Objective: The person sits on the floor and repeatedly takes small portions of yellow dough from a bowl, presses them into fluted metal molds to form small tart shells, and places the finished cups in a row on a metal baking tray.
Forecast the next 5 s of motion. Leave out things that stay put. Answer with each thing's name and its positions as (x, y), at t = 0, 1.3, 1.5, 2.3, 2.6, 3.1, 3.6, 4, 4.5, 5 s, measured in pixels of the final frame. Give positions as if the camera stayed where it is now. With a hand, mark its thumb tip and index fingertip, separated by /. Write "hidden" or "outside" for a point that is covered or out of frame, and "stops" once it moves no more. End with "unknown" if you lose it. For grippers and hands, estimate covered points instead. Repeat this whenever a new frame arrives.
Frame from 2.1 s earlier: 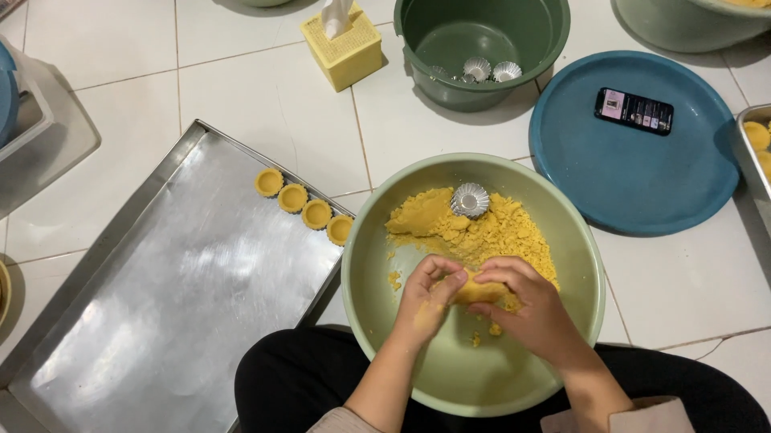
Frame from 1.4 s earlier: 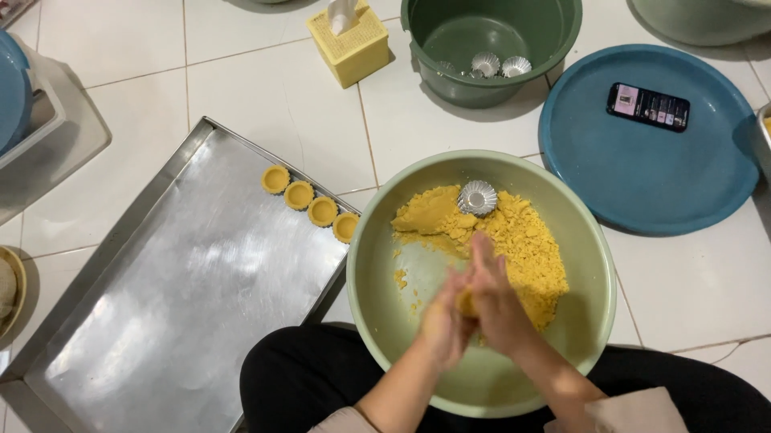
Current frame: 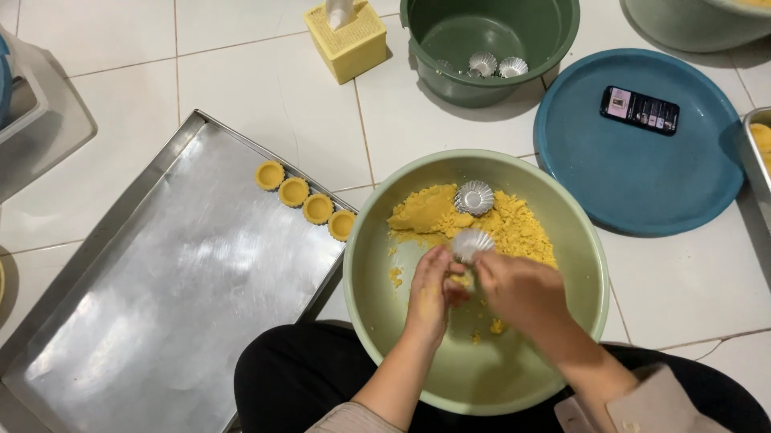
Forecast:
yellow dough portion: (460, 281) (467, 283) (468, 280) (475, 283) (471, 280) (469, 286) (475, 285) (471, 280) (479, 280) (480, 286)
left hand: (443, 262)/(451, 250) (469, 286)/(469, 273) (463, 286)/(469, 271) (469, 289)/(473, 271) (467, 278)/(471, 268) (466, 289)/(465, 279) (478, 294)/(463, 273) (473, 291)/(471, 270) (474, 287)/(476, 270) (467, 298)/(483, 274)
right hand: (479, 266)/(478, 261) (484, 286)/(473, 267) (476, 286)/(466, 266) (481, 286)/(475, 268) (475, 283)/(474, 267) (482, 283)/(476, 269) (477, 283)/(481, 276) (487, 286)/(486, 269) (483, 284)/(490, 270) (481, 290)/(476, 276)

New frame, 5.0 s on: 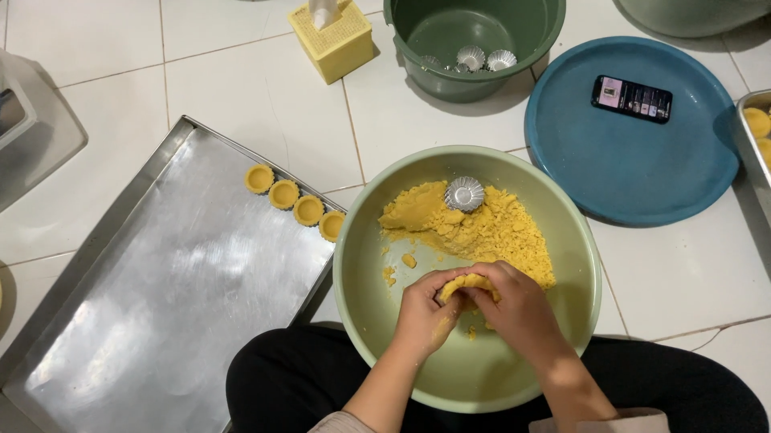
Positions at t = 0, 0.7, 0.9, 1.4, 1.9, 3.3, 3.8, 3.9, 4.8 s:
yellow dough portion: (469, 285) (443, 288) (434, 285) (434, 287) (451, 289) (454, 289) (454, 291) (452, 292) (442, 282)
left hand: (456, 298)/(472, 274) (450, 289)/(449, 276) (449, 287)/(449, 275) (455, 285)/(457, 275) (455, 286)/(460, 274) (457, 282)/(463, 272) (459, 286)/(462, 267) (453, 284)/(461, 274) (450, 275)/(450, 271)
right hand: (470, 289)/(465, 275) (440, 380)/(429, 306) (449, 361)/(448, 282) (453, 367)/(445, 277) (448, 383)/(445, 306) (448, 385)/(443, 295) (448, 391)/(428, 311) (451, 357)/(448, 276) (445, 356)/(446, 279)

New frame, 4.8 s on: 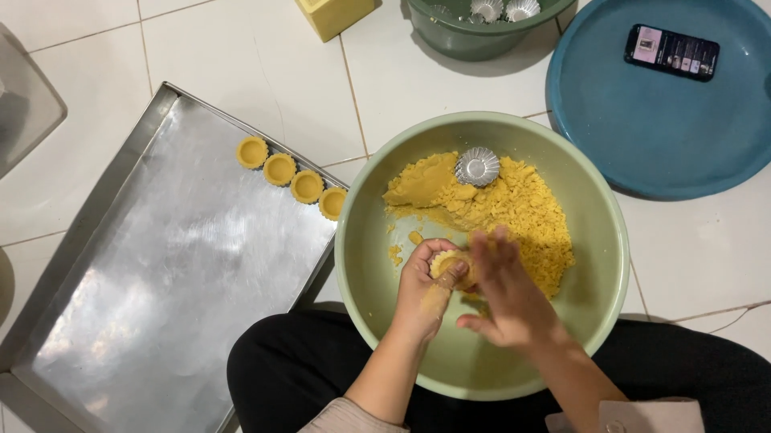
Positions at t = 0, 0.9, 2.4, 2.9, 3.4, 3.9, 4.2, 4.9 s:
yellow dough portion: (452, 267) (444, 263) (477, 263) (478, 267) (467, 272) (470, 274) (472, 276) (474, 288)
fluted metal tart mold: (452, 268) (444, 264) (477, 265) hidden hidden hidden hidden hidden
left hand: (461, 259)/(461, 254) (457, 256)/(451, 247) (471, 272)/(467, 250) (470, 278)/(472, 239) (466, 278)/(472, 243) (468, 278)/(471, 237) (471, 280)/(474, 240) (471, 286)/(481, 245)
right hand: (455, 347)/(456, 264) (450, 356)/(449, 275) (483, 264)/(479, 243) (479, 264)/(479, 252) (475, 267)/(474, 255) (476, 268)/(476, 255) (479, 267)/(481, 257) (473, 276)/(479, 265)

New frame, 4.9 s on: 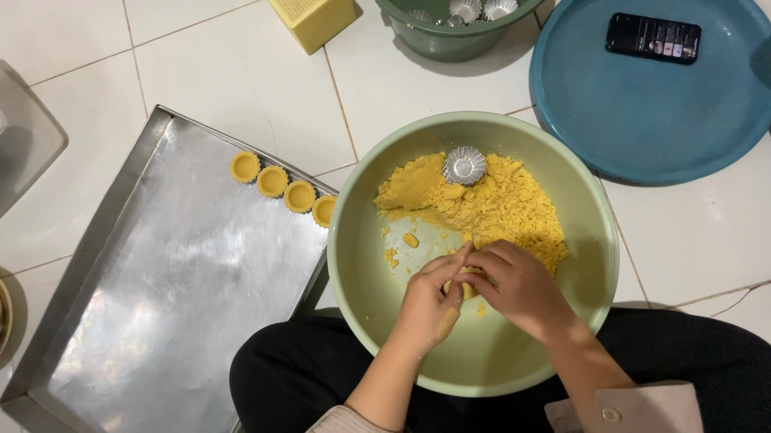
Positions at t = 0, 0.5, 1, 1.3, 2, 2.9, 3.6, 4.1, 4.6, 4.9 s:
yellow dough portion: (463, 285) (460, 286) (469, 293) (477, 298) (482, 302) (469, 302) (457, 294) (461, 304) (455, 294) (455, 294)
fluted metal tart mold: hidden hidden hidden (477, 300) hidden hidden (457, 295) (461, 304) (455, 295) (455, 295)
left hand: (459, 284)/(466, 243) (458, 279)/(464, 250) (466, 274)/(488, 237) (456, 269)/(482, 229) (448, 272)/(496, 240) (435, 262)/(483, 231) (413, 252)/(470, 273) (423, 252)/(482, 285) (407, 254)/(475, 280) (405, 252)/(473, 279)
right hand: (461, 274)/(466, 262) (463, 291)/(460, 251) (537, 407)/(510, 314) (558, 338)/(516, 221) (555, 353)/(511, 223) (496, 325)/(458, 241) (468, 276)/(456, 260) (454, 290)/(454, 277) (455, 289)/(511, 237) (454, 299)/(489, 231)

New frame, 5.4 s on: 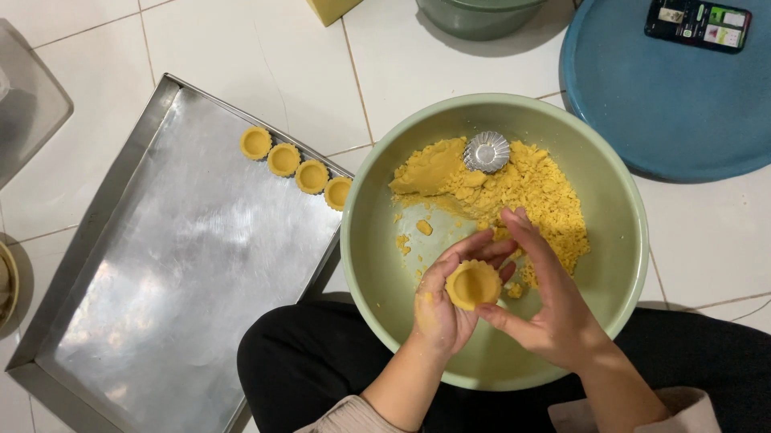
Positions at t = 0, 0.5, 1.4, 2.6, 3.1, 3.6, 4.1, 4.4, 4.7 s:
yellow dough portion: (473, 285) (485, 288) (489, 303) (474, 290) (494, 281) (488, 297) (447, 303) (184, 224) (202, 147)
fluted metal tart mold: (473, 286) (485, 290) (489, 303) (474, 291) (494, 283) (488, 298) (447, 305) (184, 225) (202, 148)
left hand: (460, 257)/(492, 236) (465, 258)/(491, 226) (447, 246)/(521, 265) (426, 246)/(494, 276) (470, 263)/(507, 245) (454, 250)/(508, 270) (415, 252)/(458, 279) (192, 230)/(187, 203) (200, 159)/(197, 139)
right hand: (482, 306)/(506, 222) (483, 312)/(479, 263) (498, 285)/(487, 265) (465, 293)/(508, 231) (521, 311)/(509, 243) (486, 285)/(481, 266) (518, 237)/(499, 229) (481, 254)/(470, 244) (478, 255)/(476, 245)

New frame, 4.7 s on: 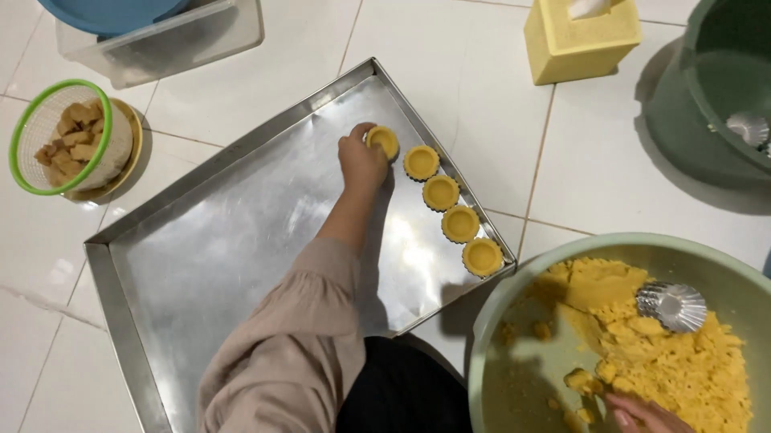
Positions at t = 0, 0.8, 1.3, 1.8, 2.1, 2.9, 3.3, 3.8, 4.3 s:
yellow dough portion: (381, 143) (412, 139) stops
fluted metal tart mold: (381, 144) (411, 141) stops
left hand: (371, 152)/(376, 132) outside (559, 319)/(551, 306) (558, 310)/(556, 299) (554, 315)/(555, 309) (593, 341)/(603, 391) (629, 414)/(633, 380) outside/(685, 416) (554, 351)/(557, 337)
right hand: (615, 408)/(604, 388) outside outside/(595, 408) (508, 366)/(510, 330) outside outside/(643, 431) outside outside (763, 392)/(710, 390)

